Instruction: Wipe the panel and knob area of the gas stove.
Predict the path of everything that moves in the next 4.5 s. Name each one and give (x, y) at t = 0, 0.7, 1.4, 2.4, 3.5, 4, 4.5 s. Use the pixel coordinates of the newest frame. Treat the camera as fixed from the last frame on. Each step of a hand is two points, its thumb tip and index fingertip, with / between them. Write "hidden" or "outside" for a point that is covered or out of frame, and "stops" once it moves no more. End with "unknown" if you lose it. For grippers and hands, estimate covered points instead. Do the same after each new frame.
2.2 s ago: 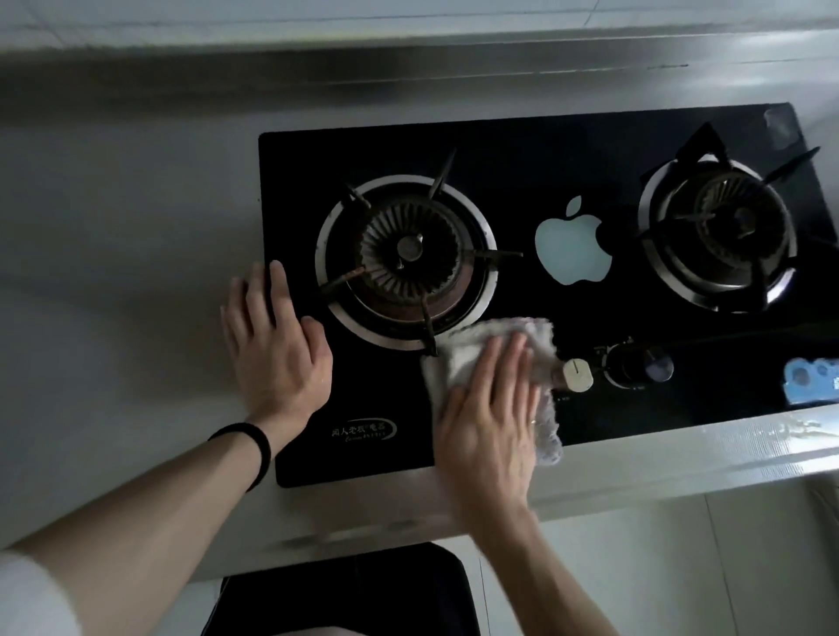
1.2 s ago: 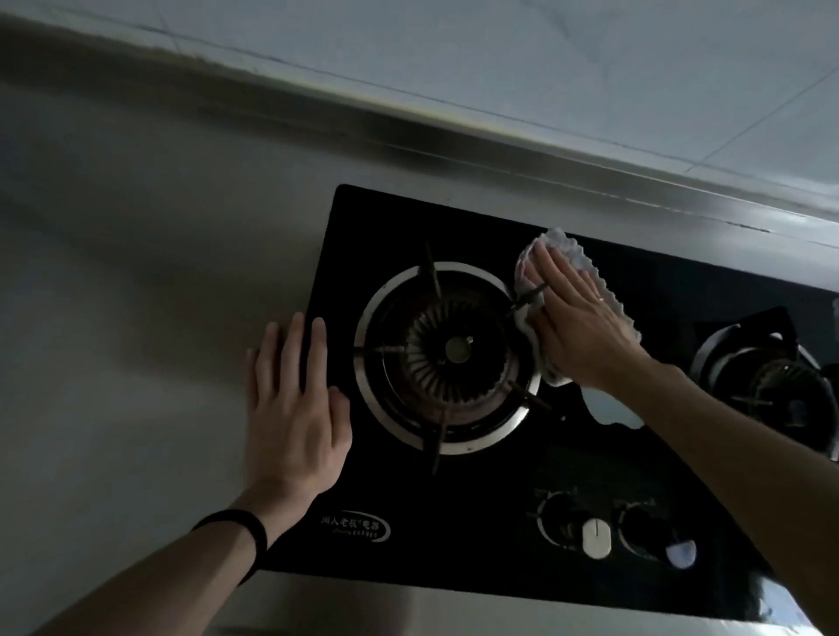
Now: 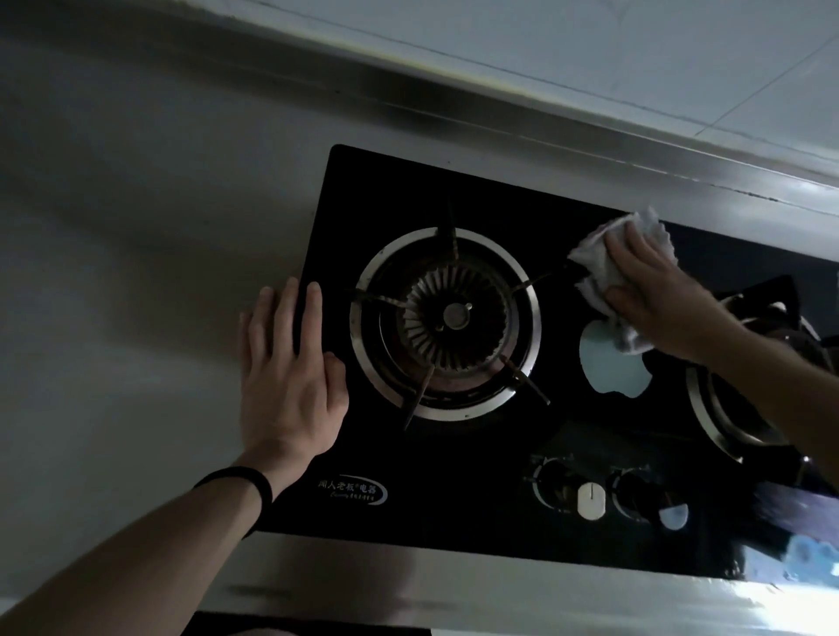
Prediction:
light grey cleaning cloth: (627, 275) (569, 431) (417, 524) (594, 595) (687, 603) (547, 585) (721, 611)
left hand: (322, 357)/(304, 288) (321, 353)/(305, 289) (321, 356)/(302, 290) (478, 500)/(520, 456) (477, 497)/(523, 454) (477, 498)/(519, 454) (505, 570)/(542, 525)
right hand: (608, 294)/(613, 239) (521, 437)/(558, 385) (356, 558)/(396, 494) (557, 568)/(623, 582) (649, 588)/(709, 590) (501, 573)/(573, 579) (679, 590)/(739, 591)

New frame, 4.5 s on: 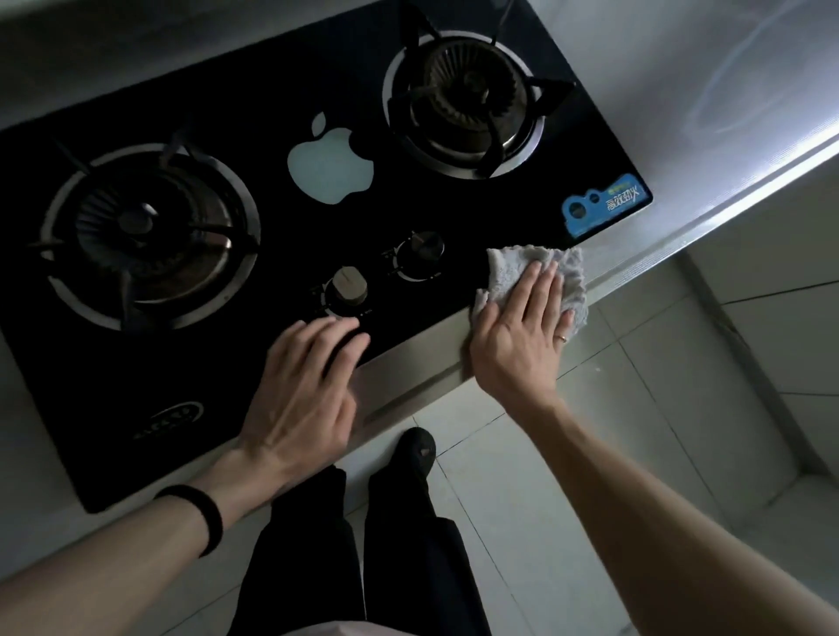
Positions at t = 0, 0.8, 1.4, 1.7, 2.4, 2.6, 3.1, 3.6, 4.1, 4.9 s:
light grey cleaning cloth: (534, 291) (585, 268) (556, 279) (509, 258) (522, 214) (568, 218) (518, 250) (621, 177) (611, 195) (607, 151)
left hand: (338, 383)/(354, 332) (430, 345)/(429, 284) (431, 351)/(430, 289) (435, 355)/(433, 295) (434, 355)/(434, 290) (435, 356)/(433, 291) (433, 356)/(429, 299) (459, 323)/(437, 281) (508, 233)/(457, 207) (485, 211)/(426, 192)
right hand: (495, 301)/(541, 268) (551, 283)/(587, 246) (516, 291)/(544, 247) (476, 289)/(456, 236) (481, 250)/(457, 210) (544, 245)/(523, 205) (475, 288)/(451, 243) (580, 171)/(573, 124) (591, 221)/(564, 177) (577, 135)/(570, 94)

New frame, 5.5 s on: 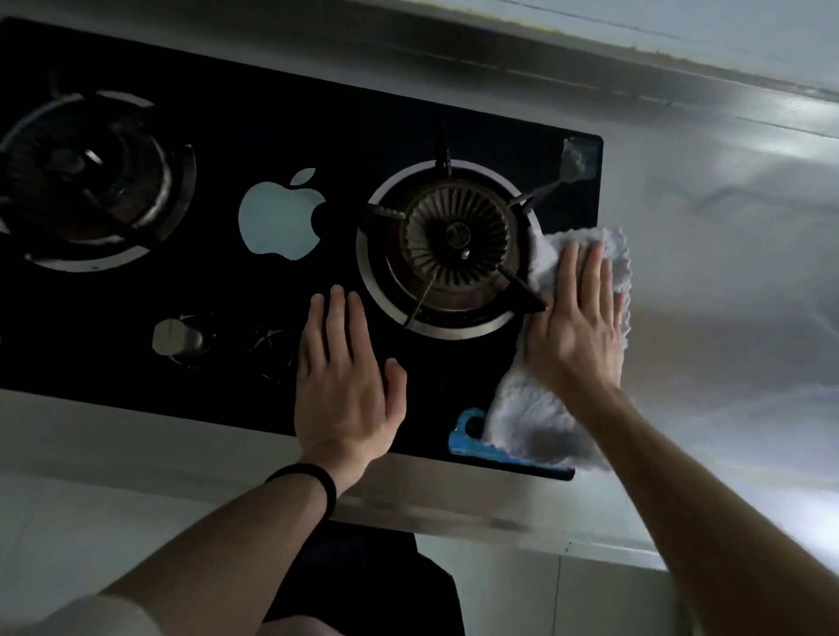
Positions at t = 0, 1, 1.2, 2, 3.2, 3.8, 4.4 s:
light grey cleaning cloth: (566, 344) (555, 388) (583, 295) (450, 125) (587, 339) (577, 402) (663, 441)
left hand: (384, 356)/(342, 299) (384, 361)/(343, 302) (385, 363)/(345, 305) (388, 369)/(346, 304) (382, 360)/(341, 303) (432, 417)/(427, 354) (586, 337)/(584, 271)
right hand: (546, 298)/(579, 248) (538, 360)/(562, 311) (558, 270)/(568, 223) (426, 147)/(376, 124) (550, 340)/(563, 292) (542, 404)/(550, 349) (621, 438)/(627, 382)

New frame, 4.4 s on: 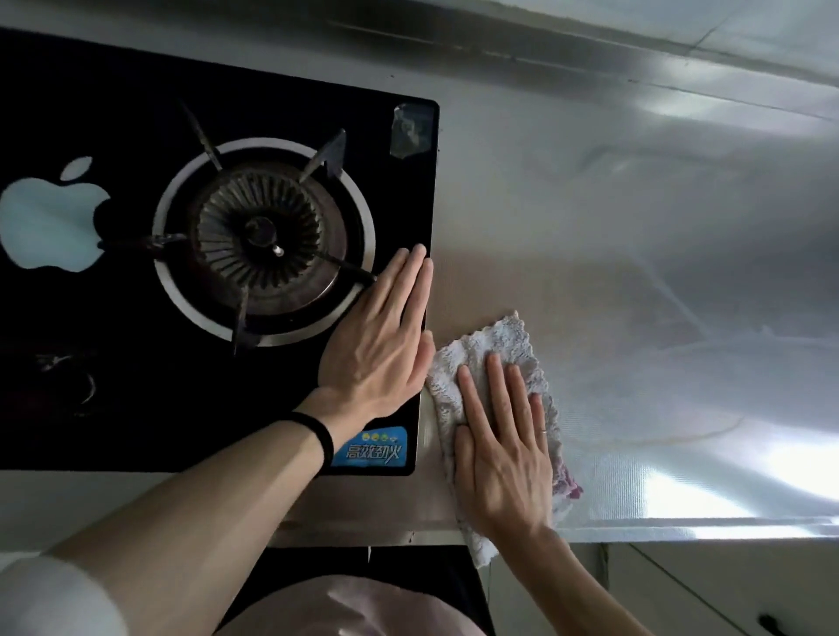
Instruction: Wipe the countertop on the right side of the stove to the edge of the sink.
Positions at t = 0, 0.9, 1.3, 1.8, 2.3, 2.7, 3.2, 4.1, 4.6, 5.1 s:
light grey cleaning cloth: (501, 422) (477, 468) (516, 310) (539, 137) (518, 427) (572, 186) (565, 264) (579, 301) (618, 237) (648, 435)
left hand: (425, 325)/(419, 256) (421, 322)/(419, 252) (418, 324)/(416, 254) (417, 323)/(417, 251) (418, 324)/(415, 253) (416, 323)/(414, 251) (416, 326)/(414, 253) (416, 322)/(414, 254) (515, 292)/(512, 227) (521, 287)/(526, 223)
right hand: (465, 422)/(471, 366) (445, 471)/(460, 418) (482, 299)/(502, 247) (507, 118)/(518, 66) (478, 435)/(486, 376) (542, 174)/(557, 123) (537, 251)/(561, 205) (548, 295)/(563, 240) (592, 225)/(608, 176) (607, 434)/(623, 378)

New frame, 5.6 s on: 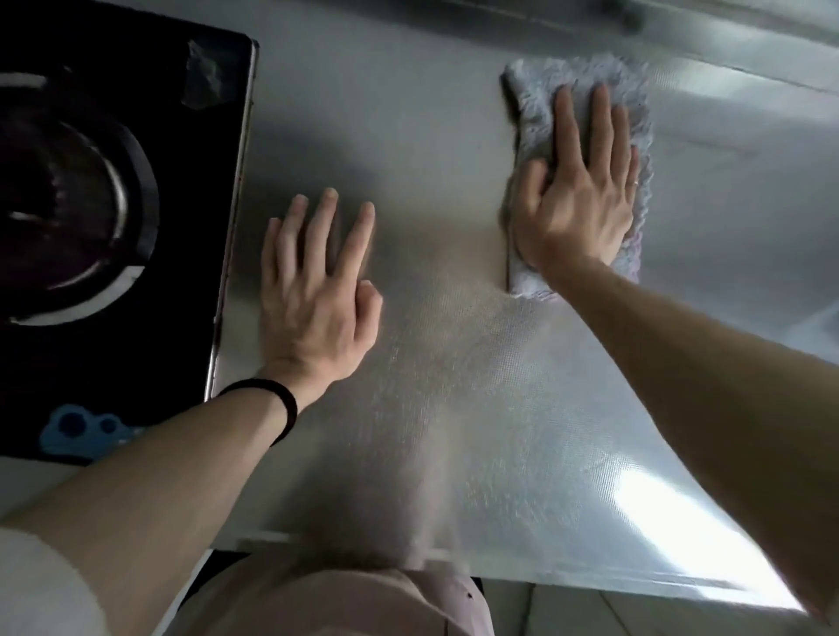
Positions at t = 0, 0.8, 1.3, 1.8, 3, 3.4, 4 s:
light grey cleaning cloth: (578, 173) (505, 458) (596, 168) (551, 332) (406, 443) (644, 477) (643, 446)
left hand: (356, 281)/(356, 203) (355, 283)/(355, 206) (357, 280)/(353, 202) (353, 279)/(351, 204) (353, 279)/(351, 205) (367, 282)/(360, 203) (520, 266)/(536, 193)
right hand: (541, 160)/(574, 90) (466, 460)/(483, 399) (558, 160)/(586, 86) (515, 334)/(537, 270) (357, 441)/(380, 379) (610, 469)/(633, 414) (605, 447)/(623, 384)

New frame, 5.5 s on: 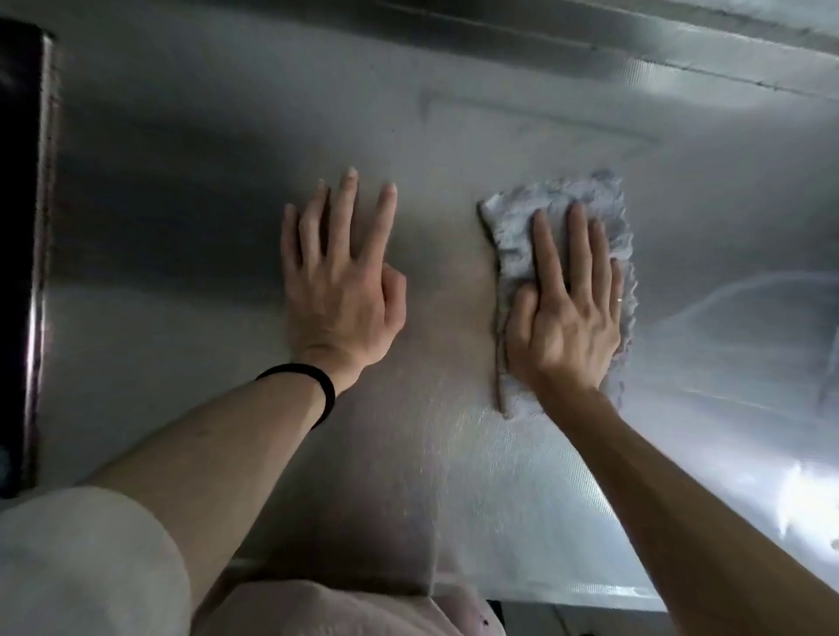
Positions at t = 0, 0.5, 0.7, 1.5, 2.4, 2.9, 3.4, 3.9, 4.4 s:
light grey cleaning cloth: (560, 288) (594, 207) (556, 434) (656, 152) (574, 476) (660, 159) (634, 385) (636, 495) (756, 226)
left hand: (376, 266)/(379, 184) (373, 262)/(375, 183) (375, 268)/(376, 186) (376, 265)/(375, 183) (378, 265)/(379, 183) (380, 264)/(377, 183) (385, 268)/(380, 187) (604, 286)/(630, 218) (603, 288)/(626, 219)
right hand: (530, 284)/(549, 217) (567, 186)/(598, 122) (530, 425)/(554, 372) (633, 128)/(666, 62) (544, 469)/(570, 413) (632, 135)/(678, 65) (600, 380)/(638, 326) (596, 490)/(630, 433) (734, 205)/(773, 145)

